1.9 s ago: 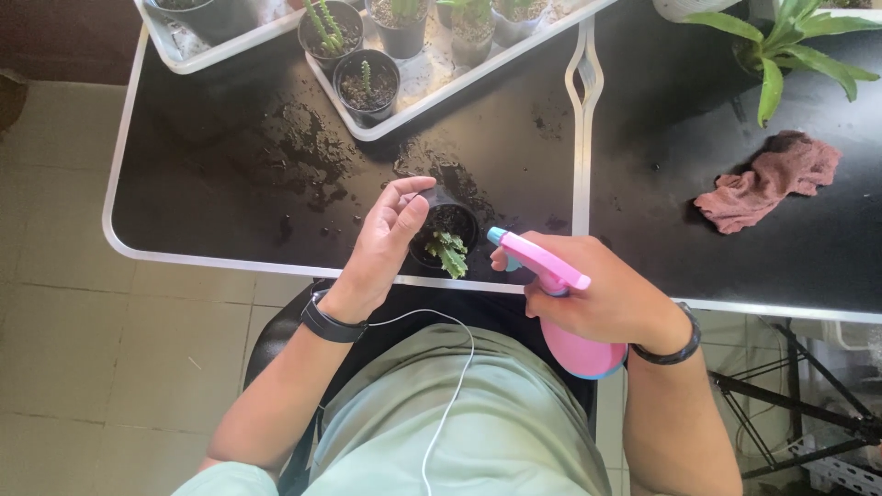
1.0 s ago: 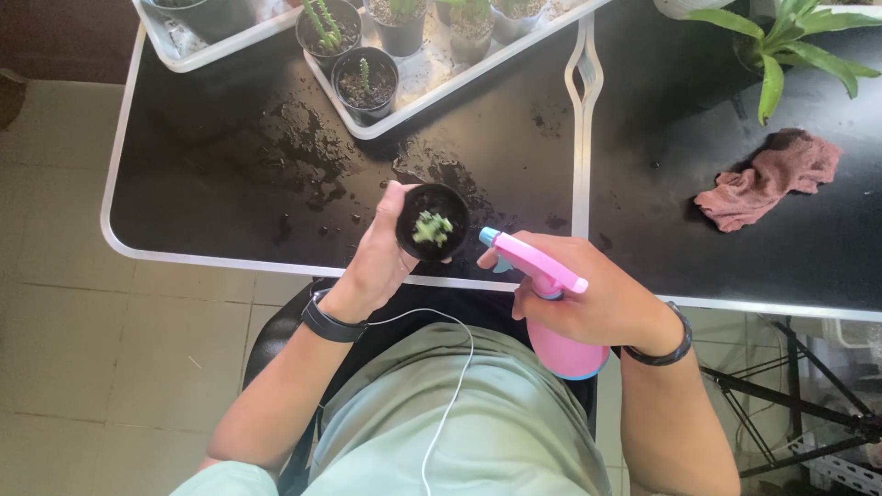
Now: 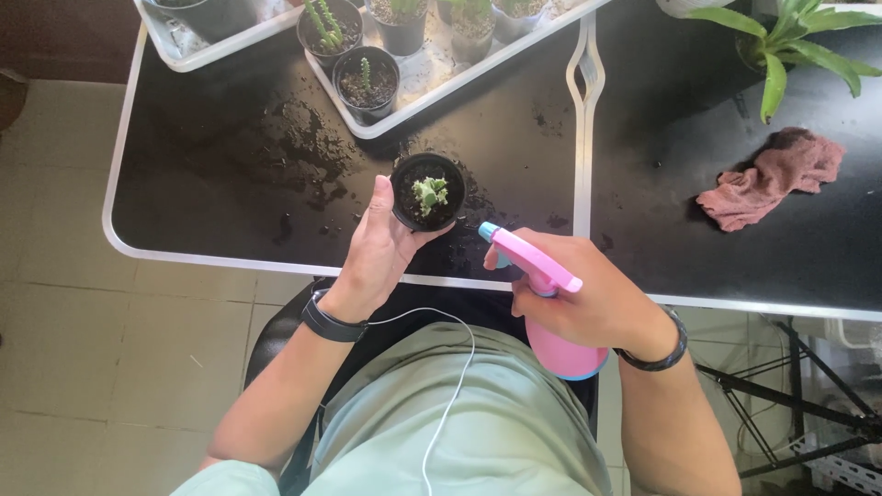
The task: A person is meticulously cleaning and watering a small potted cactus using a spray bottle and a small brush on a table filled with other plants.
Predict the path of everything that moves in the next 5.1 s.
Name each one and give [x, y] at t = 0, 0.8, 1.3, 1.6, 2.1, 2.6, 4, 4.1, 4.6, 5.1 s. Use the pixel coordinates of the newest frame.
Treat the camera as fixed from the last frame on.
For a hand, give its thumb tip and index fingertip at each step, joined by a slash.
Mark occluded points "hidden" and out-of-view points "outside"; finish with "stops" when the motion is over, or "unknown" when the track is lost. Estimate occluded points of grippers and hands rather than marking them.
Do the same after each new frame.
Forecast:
small cactus in black pot: [427, 193] [433, 188] [433, 194] [422, 195] [413, 199] [417, 201] [410, 210] stops
pink spray bottle with blue nozzle: [557, 309] [559, 301] [559, 305] [543, 311] [547, 308] [521, 323] [521, 351] stops
left hand: [379, 178]/[432, 159] [408, 192]/[413, 160] [401, 186]/[422, 162] [390, 181]/[403, 161] [382, 178]/[407, 178] [403, 161]/[433, 160] [394, 173]/[422, 171] [393, 177]/[420, 168] [388, 182]/[424, 182] [401, 180]/[417, 174]
right hand: [516, 289]/[497, 262] [523, 289]/[498, 252] [518, 288]/[491, 255] [502, 300]/[475, 264] [505, 298]/[477, 261] [487, 306]/[455, 270] [481, 324]/[456, 302] [482, 326]/[458, 307] [490, 318]/[460, 290] [488, 324]/[456, 300]

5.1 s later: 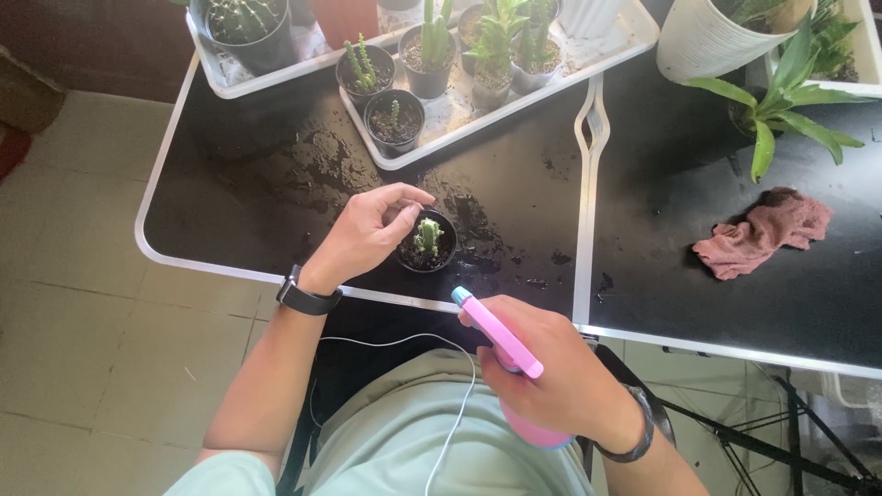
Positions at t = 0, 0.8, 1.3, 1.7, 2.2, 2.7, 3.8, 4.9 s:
left hand: [418, 209]/[433, 206] [398, 216]/[433, 210] [408, 210]/[430, 212] [410, 213]/[430, 212] [418, 210]/[426, 221] [405, 218]/[435, 202] [415, 211]/[431, 215] [419, 207]/[436, 204]
right hand: [492, 350]/[463, 324] [489, 346]/[464, 322] [488, 344]/[469, 326] [482, 343]/[458, 307] [483, 347]/[458, 321] [481, 345]/[454, 311] stops

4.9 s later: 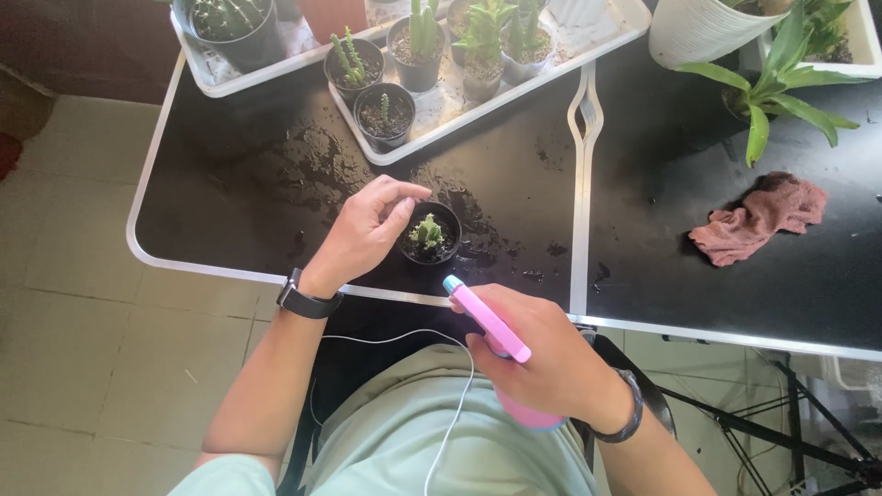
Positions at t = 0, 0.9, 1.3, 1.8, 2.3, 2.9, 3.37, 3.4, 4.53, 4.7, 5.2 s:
pink spray bottle with blue nozzle: [514, 360] [521, 356] [524, 356] [526, 360] [530, 348] [533, 345] [531, 344] [531, 344] [532, 354] [531, 356] [526, 363]
left hand: [411, 202]/[429, 198] [398, 189]/[420, 180] [383, 198]/[455, 196] [387, 199]/[455, 200] [388, 199]/[456, 201] [389, 200]/[456, 200] [437, 257]/[444, 182] [438, 265]/[443, 180] [451, 258]/[452, 187] [457, 267]/[448, 180] [451, 260]/[450, 187]
right hand: [475, 337]/[453, 306] [483, 330]/[459, 302] [487, 330]/[465, 301] [485, 333]/[472, 317] [495, 317]/[476, 295] [498, 313]/[482, 297] [500, 313]/[478, 286] [500, 314]/[478, 286] [495, 325]/[473, 297] [496, 329]/[473, 302] [486, 335]/[470, 321]

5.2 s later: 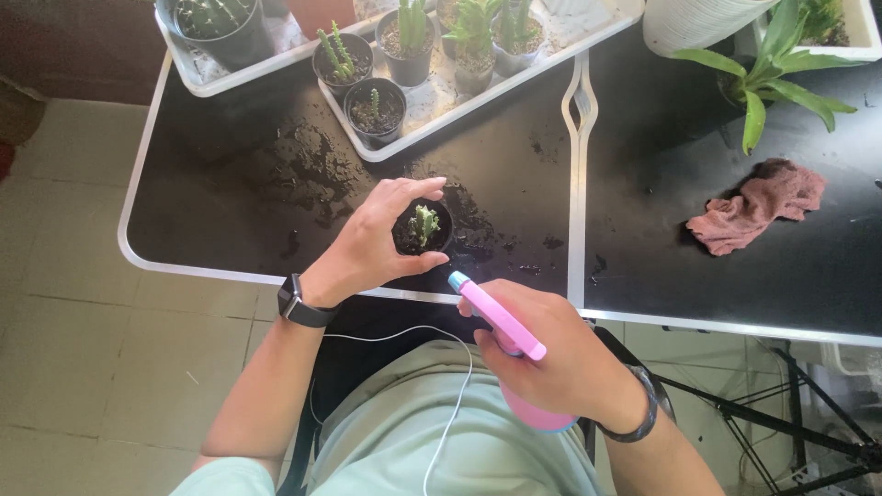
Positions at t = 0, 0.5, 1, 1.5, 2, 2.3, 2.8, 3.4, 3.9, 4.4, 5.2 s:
small cactus in black pot: [422, 227] [424, 229] [424, 229] [425, 223] [432, 251] [422, 256] [405, 248] [413, 249] [419, 237] [370, 217] [326, 205]
pink spray bottle with blue nozzle: [524, 358] [532, 344] [535, 337] [549, 313] [553, 311] [544, 339] [542, 348] [505, 354] [499, 355] [569, 297] [610, 247]
left hand: [446, 256]/[443, 182] [447, 268]/[441, 179] [448, 266]/[445, 188] [447, 264]/[423, 160] [467, 295]/[414, 212] [466, 299]/[405, 211] [463, 286]/[376, 218] [420, 264]/[388, 214] [465, 280]/[401, 196] [395, 247]/[348, 140] [301, 233]/[261, 96]
right hand: [483, 331]/[466, 317] [494, 315]/[470, 286] [498, 307]/[483, 296] [516, 284]/[507, 239] [523, 283]/[511, 243] [518, 323]/[485, 294] [522, 336]/[482, 316] [490, 352]/[455, 324] [477, 341]/[450, 313] [545, 265]/[547, 224] [605, 206]/[621, 167]

